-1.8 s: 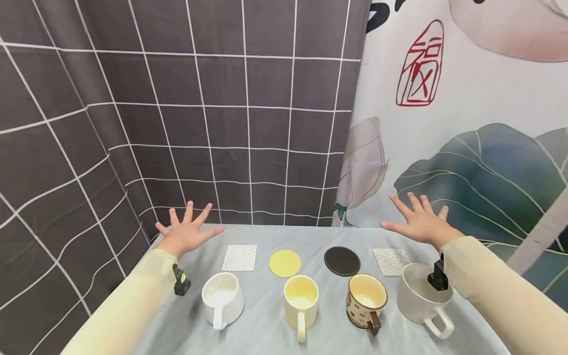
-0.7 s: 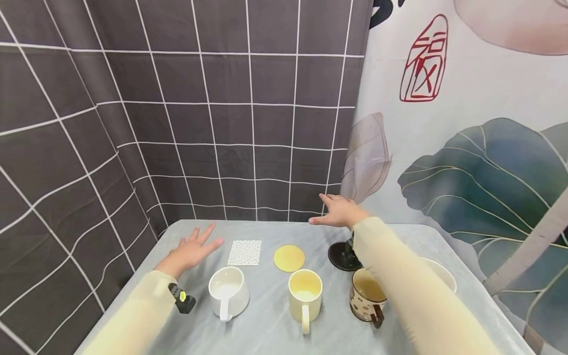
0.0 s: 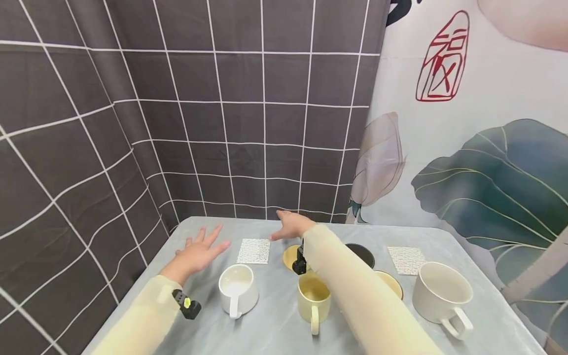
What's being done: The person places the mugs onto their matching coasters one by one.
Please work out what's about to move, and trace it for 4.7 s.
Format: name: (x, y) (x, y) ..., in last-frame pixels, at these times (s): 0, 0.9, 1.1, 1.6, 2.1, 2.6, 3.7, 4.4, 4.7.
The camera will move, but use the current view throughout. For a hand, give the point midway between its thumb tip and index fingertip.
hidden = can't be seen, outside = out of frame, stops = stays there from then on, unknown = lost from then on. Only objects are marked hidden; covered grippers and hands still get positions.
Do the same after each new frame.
small white mug: (238, 289) (238, 289) (238, 289) (238, 289) (239, 288) (240, 287) (241, 286) (249, 254) (251, 245)
left hand: (226, 233) (223, 282) (233, 301) (241, 311) (245, 306) (246, 305) (248, 304) (255, 270) (255, 259)
right hand: (277, 224) (268, 244) (268, 247) (268, 251) (269, 251) (270, 253) (271, 258) stops

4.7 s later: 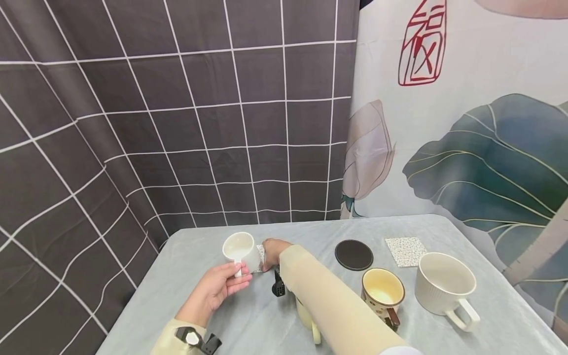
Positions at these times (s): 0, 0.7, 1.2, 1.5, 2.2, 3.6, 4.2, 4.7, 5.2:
yellow mug: (306, 317) (306, 317) (306, 317) (306, 317) (306, 317) (306, 317) (306, 317) (317, 303) (317, 302)
left hand: (247, 267) (248, 261) (248, 258) (248, 259) (240, 265) (311, 318) (316, 324) (325, 330) (328, 327)
right hand: (267, 265) (266, 265) (267, 265) (266, 264) (264, 252) (305, 248) (310, 256) (309, 259) (306, 260)

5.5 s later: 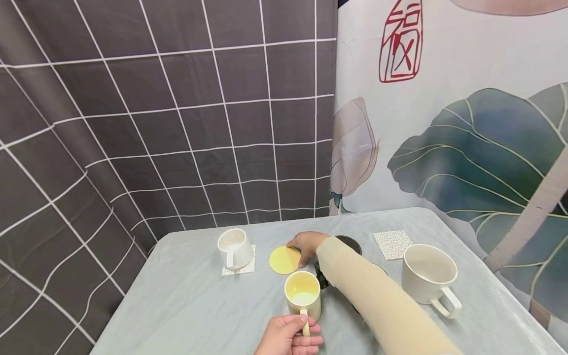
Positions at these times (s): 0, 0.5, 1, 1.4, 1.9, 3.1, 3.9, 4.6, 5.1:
yellow mug: (303, 297) (298, 284) (289, 258) (283, 248) stops
left hand: (317, 323) (308, 309) (298, 278) (291, 265) (289, 261) (290, 261) (276, 234) (312, 227) (337, 243)
right hand: (296, 258) (296, 258) (300, 260) (302, 261) (300, 257) (301, 257) (308, 227) (350, 235) (371, 257)

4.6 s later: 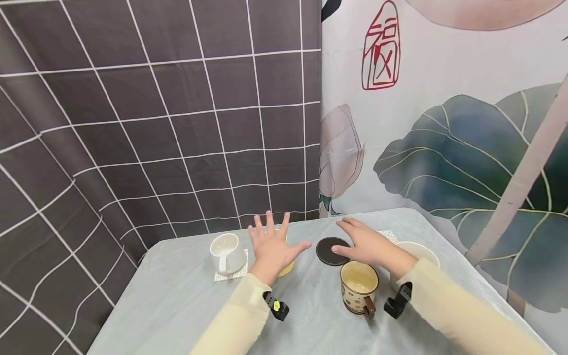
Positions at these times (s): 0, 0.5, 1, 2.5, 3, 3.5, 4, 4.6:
brown patterned mug: (359, 288) (359, 288) (359, 288) (357, 286) (356, 284) (353, 253) (343, 234) (334, 234)
left hand: (303, 228) (328, 244) (335, 259) stops
right hand: (339, 235) (360, 254) (377, 286) (368, 307) (367, 306) (361, 272) (347, 247) (337, 244)

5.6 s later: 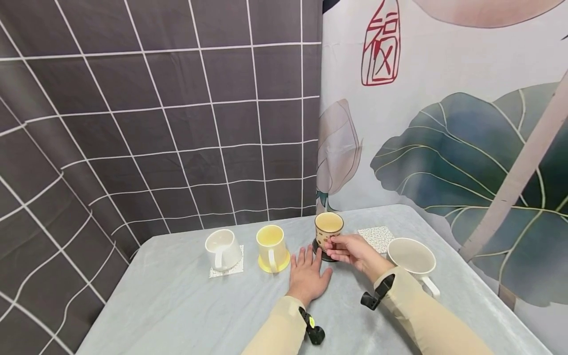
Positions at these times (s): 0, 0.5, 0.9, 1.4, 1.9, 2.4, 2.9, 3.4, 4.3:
large light gray mug: (412, 259) (412, 259) (412, 259) (412, 259) (412, 259) (403, 265) (403, 264) (402, 262) (400, 252)
right hand: (332, 242) (346, 238) (369, 229) (427, 247) (433, 286) (432, 292) (432, 293) (430, 290) (428, 276)

